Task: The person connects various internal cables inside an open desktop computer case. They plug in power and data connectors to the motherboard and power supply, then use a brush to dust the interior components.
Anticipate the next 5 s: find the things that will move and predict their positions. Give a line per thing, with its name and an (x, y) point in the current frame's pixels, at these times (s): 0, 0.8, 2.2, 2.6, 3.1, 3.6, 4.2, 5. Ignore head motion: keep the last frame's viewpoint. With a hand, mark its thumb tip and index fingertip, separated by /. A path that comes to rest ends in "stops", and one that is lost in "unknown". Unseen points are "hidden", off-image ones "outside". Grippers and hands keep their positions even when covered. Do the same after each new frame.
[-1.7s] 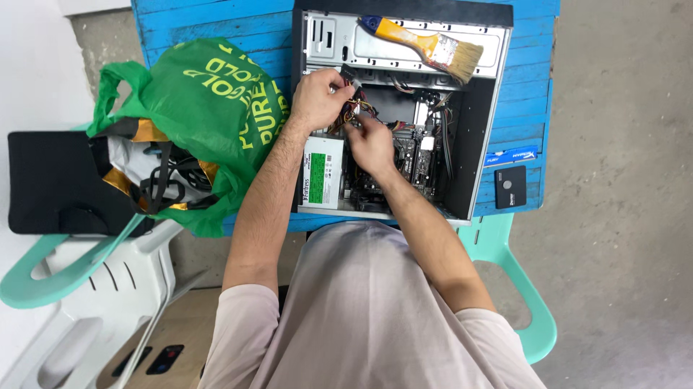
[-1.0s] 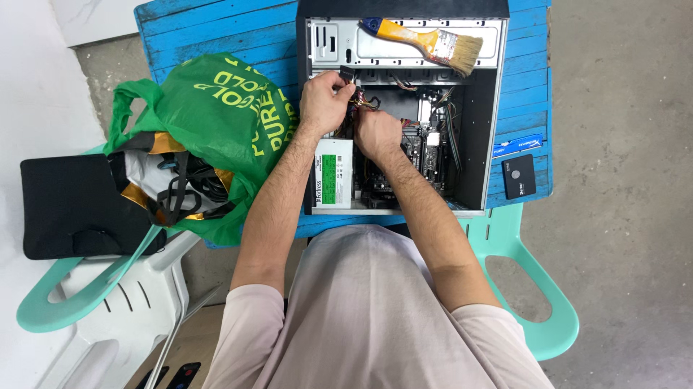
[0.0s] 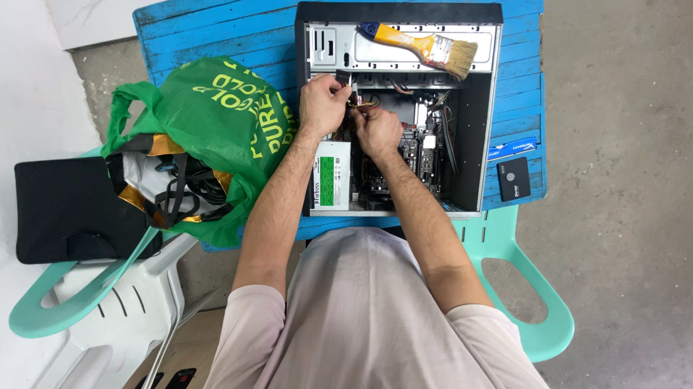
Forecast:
multicolored power cable bundle with connectors: (353, 102) (356, 107) (369, 82) (367, 92) (361, 102) (357, 110) stops
thin red and black fan wire: hidden hidden hidden hidden hidden (402, 155) (402, 155) (378, 159)
left hand: (348, 88)/(339, 91) (348, 84)/(338, 90) (357, 73)/(348, 56) (355, 99)/(347, 89) (367, 161)/(362, 148) (377, 200)/(374, 187) (380, 207)/(375, 193) (371, 209)/(366, 195)
right hand: (353, 111)/(359, 110) (362, 132)/(369, 138) (395, 79)/(381, 63) (383, 74)/(389, 84) (390, 111)/(388, 89) (420, 116)/(423, 103) (407, 142)/(411, 131) (374, 155)/(370, 148)

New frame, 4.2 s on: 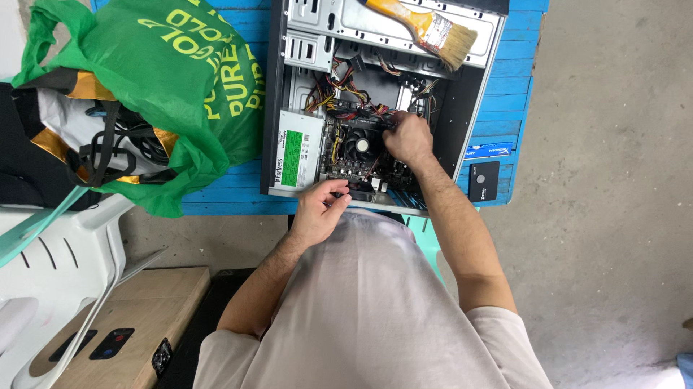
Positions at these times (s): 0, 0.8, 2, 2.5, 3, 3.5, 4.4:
thin red and black fan wire: (377, 158) (352, 152) (359, 134) (356, 126) (373, 166) (376, 158) (378, 163)
left hand: (348, 199)/(345, 182) (338, 200)/(335, 184) (335, 188)/(333, 188) (310, 209)/(311, 199) (318, 213)/(319, 205) stops
right hand: (387, 132)/(393, 121) (350, 141)/(347, 132) (376, 131)/(375, 124) (370, 126)/(375, 110) (378, 159)/(384, 156) (387, 148)/(388, 150) (387, 156)/(390, 150)

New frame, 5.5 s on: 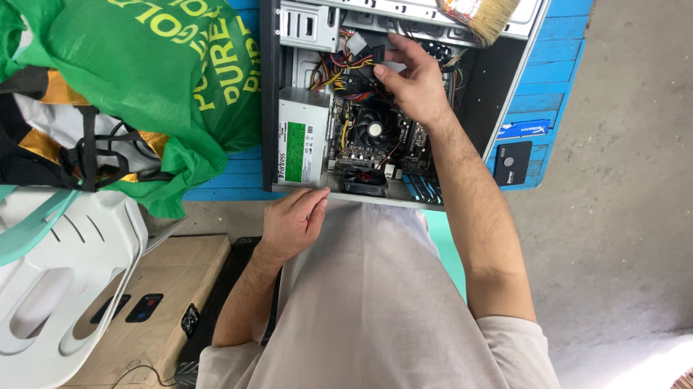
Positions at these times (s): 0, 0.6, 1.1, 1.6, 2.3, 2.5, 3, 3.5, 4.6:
yellow-handled paintbrush: (468, 11) (468, 11) (477, 17) (483, 22) (355, 158) (349, 161) (338, 157) (349, 154) (357, 166)
left hand: (323, 200)/(325, 190) (326, 197)/(329, 188) (364, 203)/(368, 193) (359, 228)/(362, 218) (279, 182)/(279, 172) (276, 175)/(277, 168) (282, 173)/(284, 167) (286, 171)/(286, 161) (287, 161)/(284, 153)
right hand: (380, 71)/(391, 41) (533, 142)/(542, 127) (504, 137)/(513, 125) (463, 27)/outside (375, 147)/(378, 134) (372, 157)/(368, 146) (364, 151)/(365, 137) (371, 157)/(370, 142) (367, 162)/(363, 154)

